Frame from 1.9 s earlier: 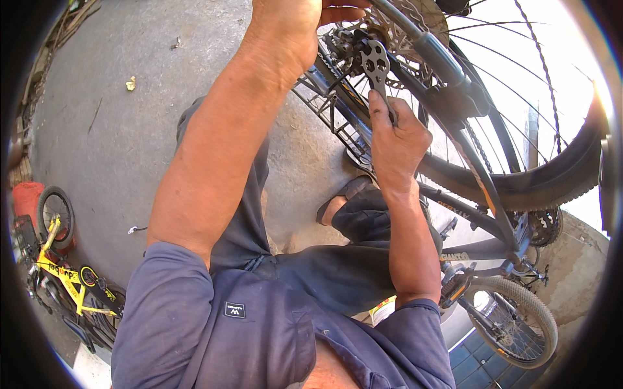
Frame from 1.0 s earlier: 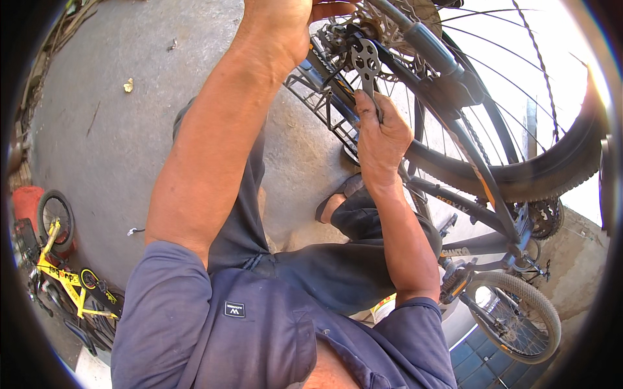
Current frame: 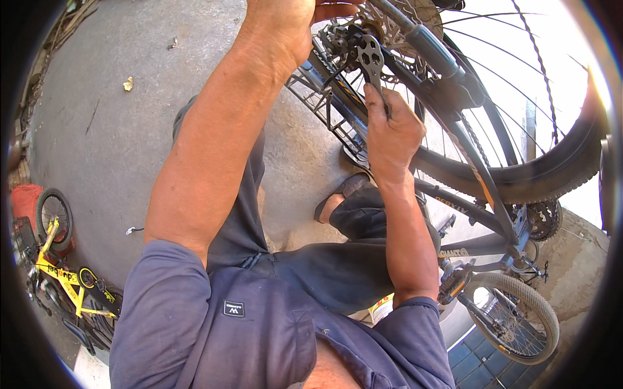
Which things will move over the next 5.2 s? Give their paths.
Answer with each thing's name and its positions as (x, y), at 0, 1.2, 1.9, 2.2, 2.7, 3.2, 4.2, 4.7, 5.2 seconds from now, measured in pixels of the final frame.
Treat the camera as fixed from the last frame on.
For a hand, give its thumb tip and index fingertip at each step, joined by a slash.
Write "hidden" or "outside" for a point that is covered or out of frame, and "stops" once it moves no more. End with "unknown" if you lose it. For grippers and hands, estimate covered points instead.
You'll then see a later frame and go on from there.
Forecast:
right hand: (366, 93)/(372, 93) (348, 92)/(354, 88) (373, 94)/(379, 92) (369, 97)/(376, 95) (357, 89)/(361, 87) (371, 92)/(373, 89) (350, 87)/(352, 85) (359, 87)/(362, 86) (366, 98)/(372, 94)

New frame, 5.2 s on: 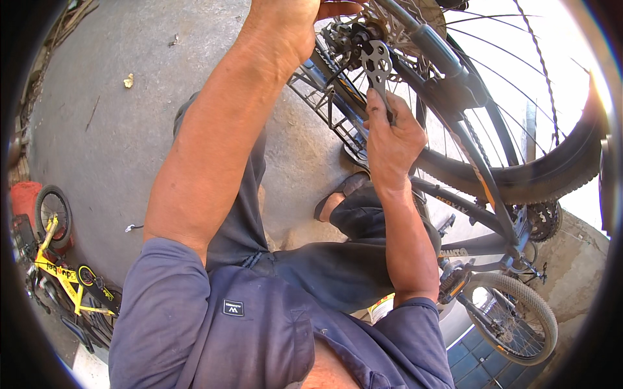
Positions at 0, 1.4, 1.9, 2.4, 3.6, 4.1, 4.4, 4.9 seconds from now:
flat multi-hole metal wrench: (379, 81) (380, 78) (376, 80) (360, 76) (374, 80) (360, 76) (357, 73) (368, 75)
right hand: (369, 96)/(374, 93) (368, 91)/(370, 89) (365, 92)/(368, 89) (344, 86)/(344, 85) (362, 93)/(366, 90) (347, 87)/(345, 86) (343, 80)/(340, 76) (355, 84)/(357, 85)

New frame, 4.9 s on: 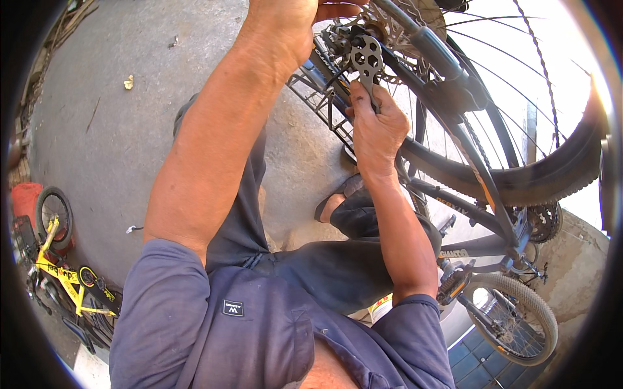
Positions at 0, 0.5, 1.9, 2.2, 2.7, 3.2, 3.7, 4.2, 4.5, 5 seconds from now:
flat multi-hole metal wrench: (367, 76) (369, 82) (378, 82) (375, 81) (364, 77) (376, 74) (376, 80) (363, 77) (358, 75) (381, 77)
right hand: (354, 86)/(356, 86) (358, 93)/(361, 93) (368, 98)/(374, 95) (365, 94)/(371, 92) (349, 85)/(353, 84) (369, 89)/(375, 87) (370, 94)/(375, 91) (345, 89)/(352, 87) (338, 84)/(345, 86) (371, 92)/(378, 88)

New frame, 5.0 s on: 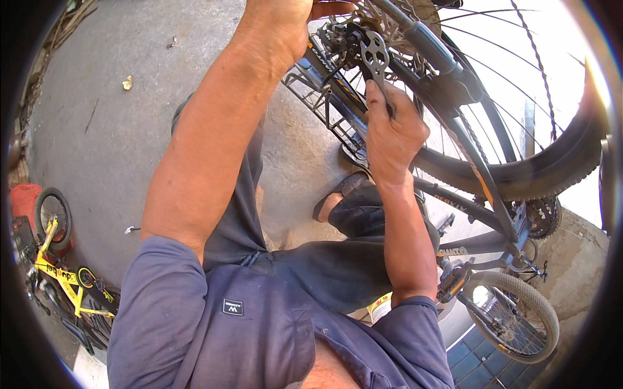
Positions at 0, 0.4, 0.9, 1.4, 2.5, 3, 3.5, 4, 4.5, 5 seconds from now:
right hand: (368, 89)/(375, 85) (369, 91)/(374, 87) (356, 87)/(361, 83) (353, 83)/(356, 83) (360, 86)/(367, 83) (367, 82)/(371, 81) (371, 93)/(377, 89) (358, 85)/(366, 81) (366, 84)/(369, 82) (367, 86)/(370, 85)

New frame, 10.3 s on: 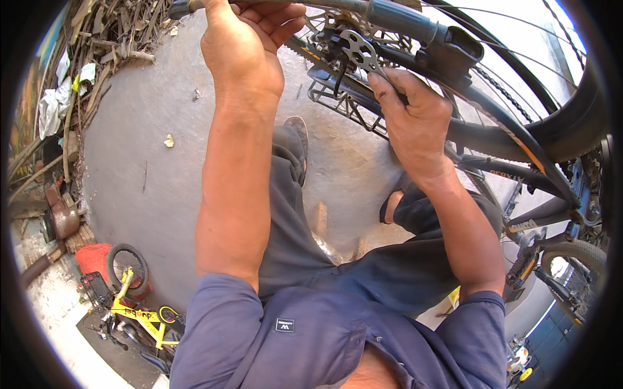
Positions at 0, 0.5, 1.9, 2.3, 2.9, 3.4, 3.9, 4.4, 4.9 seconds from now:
right hand: (372, 81)/(378, 76) (363, 80)/(371, 72) (377, 86)/(384, 71) (369, 87)/(374, 74) (378, 78)/(385, 64) (384, 87)/(389, 74) (382, 84)/(386, 68) (374, 83)/(377, 68) (374, 83)/(379, 71)

